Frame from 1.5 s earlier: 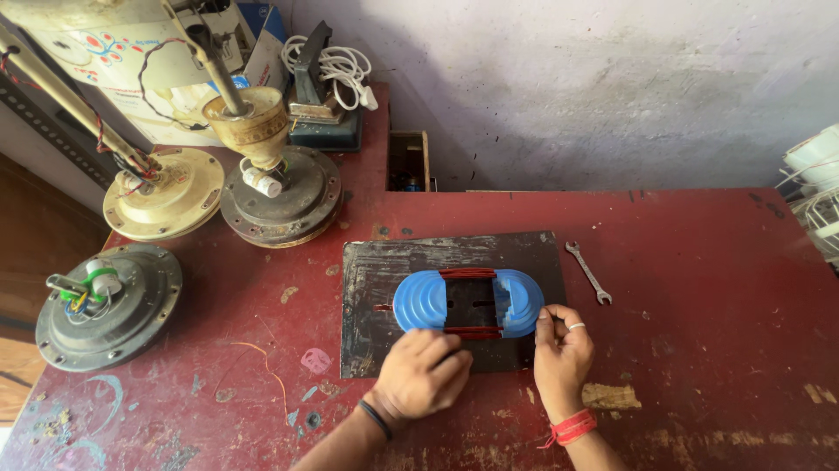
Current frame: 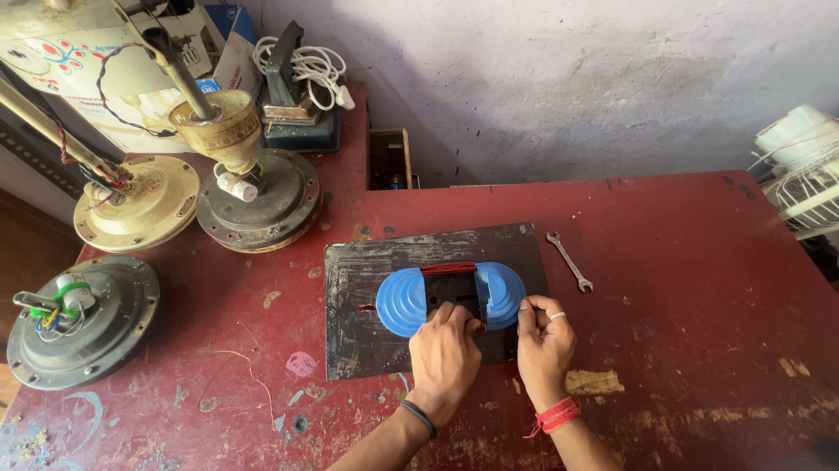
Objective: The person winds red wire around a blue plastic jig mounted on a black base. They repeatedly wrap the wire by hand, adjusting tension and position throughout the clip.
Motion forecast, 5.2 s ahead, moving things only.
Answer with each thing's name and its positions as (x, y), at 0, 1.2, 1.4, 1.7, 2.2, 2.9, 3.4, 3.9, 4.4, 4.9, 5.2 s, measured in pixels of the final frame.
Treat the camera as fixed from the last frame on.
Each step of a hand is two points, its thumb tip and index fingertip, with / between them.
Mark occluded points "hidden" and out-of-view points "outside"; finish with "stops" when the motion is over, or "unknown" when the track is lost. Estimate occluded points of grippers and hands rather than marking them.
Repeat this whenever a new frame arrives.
blue plastic winding jig on black base: (450, 296) (447, 295) (448, 295) (447, 296) (448, 300) (448, 304) (448, 304) (446, 303) (447, 298) (450, 301) (427, 297)
left hand: (473, 320)/(470, 327) (431, 308)/(422, 266) (430, 308)/(420, 266) (430, 310)/(420, 267) (430, 327)/(411, 268) (451, 349)/(406, 273) (449, 339)/(405, 273) (425, 332)/(407, 273) (408, 336)/(402, 274) (403, 334)/(397, 280) (390, 332)/(395, 281)
right hand: (523, 303)/(522, 304) (522, 317)/(523, 311) (512, 329)/(518, 320) (472, 356)/(486, 336) (424, 375)/(437, 351) (404, 412)/(452, 350) (385, 420)/(424, 336) (454, 430)/(459, 451) (445, 329)/(431, 344) (532, 357)/(456, 354) (438, 311)/(439, 322)

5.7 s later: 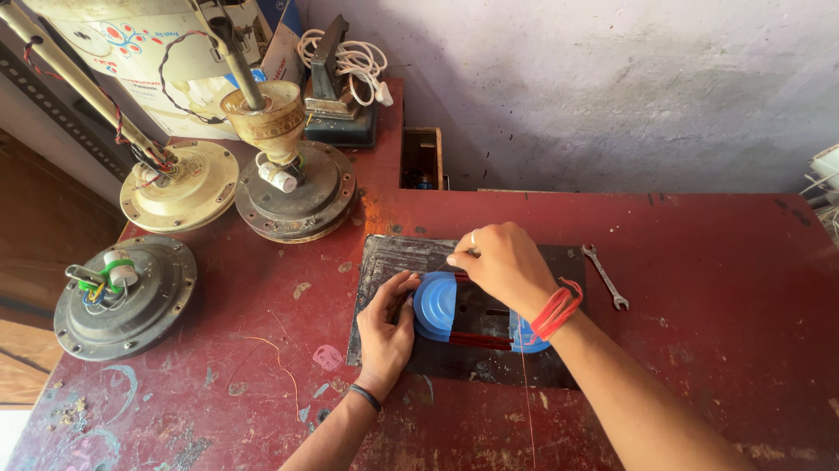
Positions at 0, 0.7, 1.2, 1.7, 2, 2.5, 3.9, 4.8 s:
red winding wire: (480, 340) (479, 286) (490, 284) (489, 288) (489, 290) (483, 284) (485, 295) (489, 298)
left hand: (408, 301)/(408, 272) (416, 289)/(413, 281) (418, 287)/(415, 281) (416, 289)/(415, 282) (403, 309)/(422, 276) (435, 334)/(433, 275) (444, 343)/(432, 287) (441, 342)/(433, 285)
right hand: (450, 257)/(456, 252) (495, 240)/(483, 262) (513, 277)/(513, 273) (513, 285)/(522, 287) (545, 296)/(542, 297) (545, 283)/(544, 281) (561, 308)/(550, 309) (566, 319)/(553, 317)

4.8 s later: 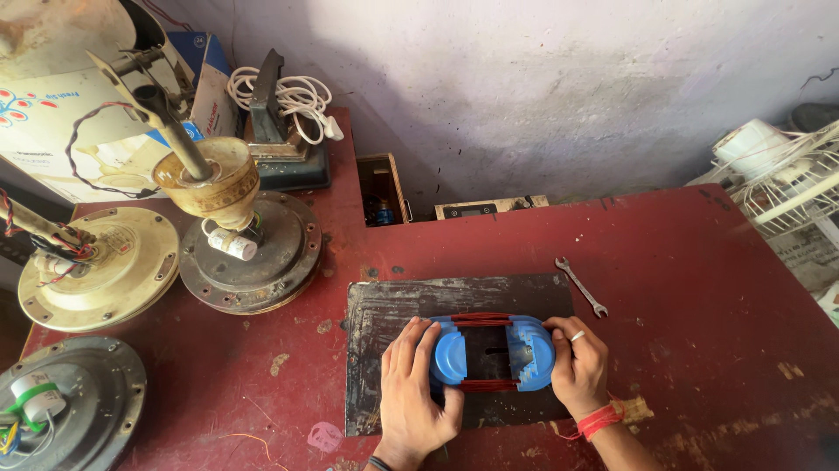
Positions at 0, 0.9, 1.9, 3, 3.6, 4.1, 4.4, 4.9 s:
red winding wire: (481, 319) (480, 316) (480, 314) (477, 312) (479, 314) (480, 314) (493, 331) (495, 336)
left hand: (451, 380)/(432, 323) (452, 378)/(434, 322) (451, 379)/(435, 321) (472, 383)/(435, 318) (489, 400)/(425, 321) (498, 397)/(421, 325) (489, 393)/(424, 325) (483, 390)/(429, 327)
right hand: (560, 328)/(546, 327) (558, 325)/(544, 324) (559, 325)/(546, 324) (545, 384)/(546, 364) (458, 430)/(478, 425) outside/(475, 416) outside outside

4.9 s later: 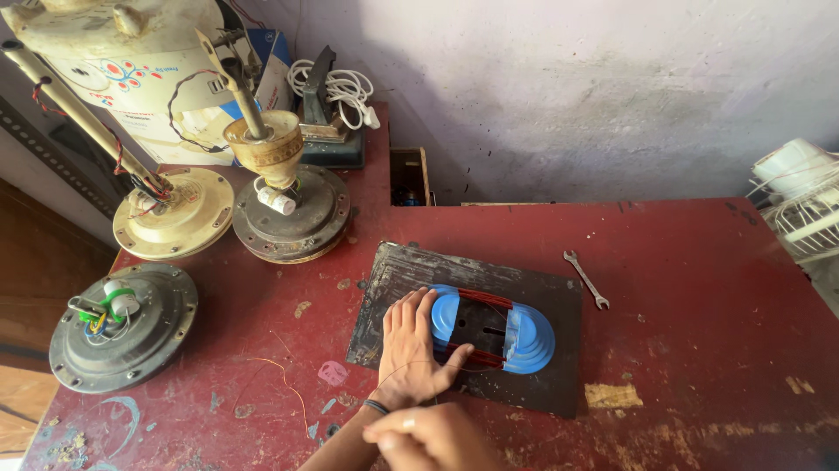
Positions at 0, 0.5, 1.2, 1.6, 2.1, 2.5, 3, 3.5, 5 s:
blue plastic winding jig on black base: (477, 328) (480, 322) (481, 313) (481, 312) (479, 311) (479, 312) (477, 312) (474, 304) (477, 312)
red winding wire: (485, 298) (487, 298) (481, 285) (480, 284) (478, 283) (478, 284) (479, 283) (479, 282) (467, 282)
left hand: (471, 348)/(429, 288) (468, 349)/(424, 289) (471, 343)/(429, 290) (470, 341)/(428, 290) (468, 352)/(438, 283) (468, 349)/(435, 286) (450, 346)/(435, 290) (443, 347)/(434, 291) (411, 321)/(411, 299)
right hand: (385, 444)/(376, 443) (501, 340)/(471, 358) (559, 276)/(565, 274) (563, 308)/(564, 307) (508, 361)/(515, 343) (433, 385)/(446, 375) (503, 369)/(488, 384) (462, 327)/(436, 349) (445, 257)/(457, 254)

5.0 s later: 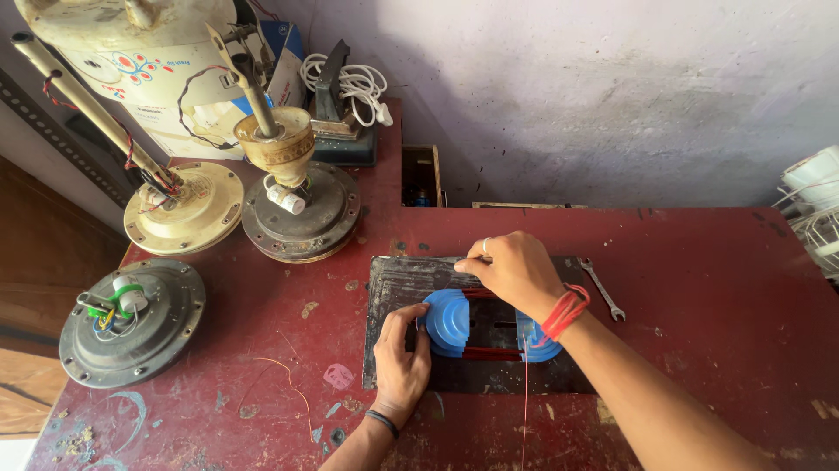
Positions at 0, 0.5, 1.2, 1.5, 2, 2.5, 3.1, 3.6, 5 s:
blue plastic winding jig on black base: (489, 324) (492, 329) (496, 333) (495, 333) (492, 331) (492, 332) (494, 331) (491, 357) (484, 307)
red winding wire: (480, 293) (493, 297) (499, 300) (497, 301) (495, 299) (494, 300) (497, 298) (507, 330) (488, 278)
left hand: (421, 331)/(422, 308) (421, 317)/(427, 308) (434, 344)/(437, 297) (474, 364)/(451, 294) (472, 361)/(448, 294) (473, 368)/(445, 293) (500, 397)/(442, 297) (484, 364)/(441, 294) (478, 335)/(437, 270)
right hand: (459, 266)/(470, 263) (506, 257)/(518, 271) (543, 297)/(541, 298) (550, 301)/(550, 300) (578, 347)/(577, 353) (515, 396)/(523, 372) (424, 441)/(467, 415) (423, 457)/(446, 406) (484, 379)/(504, 383)

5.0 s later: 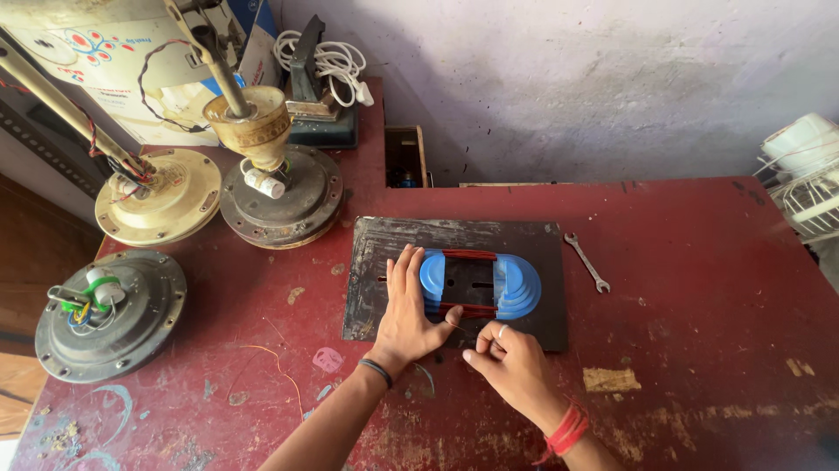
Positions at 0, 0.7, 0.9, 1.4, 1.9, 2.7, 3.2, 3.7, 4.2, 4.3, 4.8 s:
blue plastic winding jig on black base: (465, 283) (468, 285) (464, 285) (446, 288) (441, 288) (461, 284) stops
red winding wire: (469, 254) (472, 254) (467, 256) (464, 260) (451, 308) (468, 261) stops
left hand: (461, 311)/(417, 248) (449, 308)/(417, 254) (438, 310)/(412, 255) (422, 310)/(415, 256) (400, 284)/(405, 256) (389, 285)/(405, 258) (391, 283)/(402, 260) (390, 270)/(391, 262) (401, 272)/(399, 260) (401, 273)/(398, 262) (393, 271)/(390, 271)
right hand: (468, 354)/(488, 357) (484, 376)/(484, 394) (507, 381)/(490, 396) (472, 275)/(463, 296) (438, 258)/(430, 274) (445, 388)/(442, 416) (585, 259)/(562, 273) (509, 224)/(507, 229) (485, 212)/(487, 217) (487, 212)/(489, 215) (494, 219)/(498, 222)

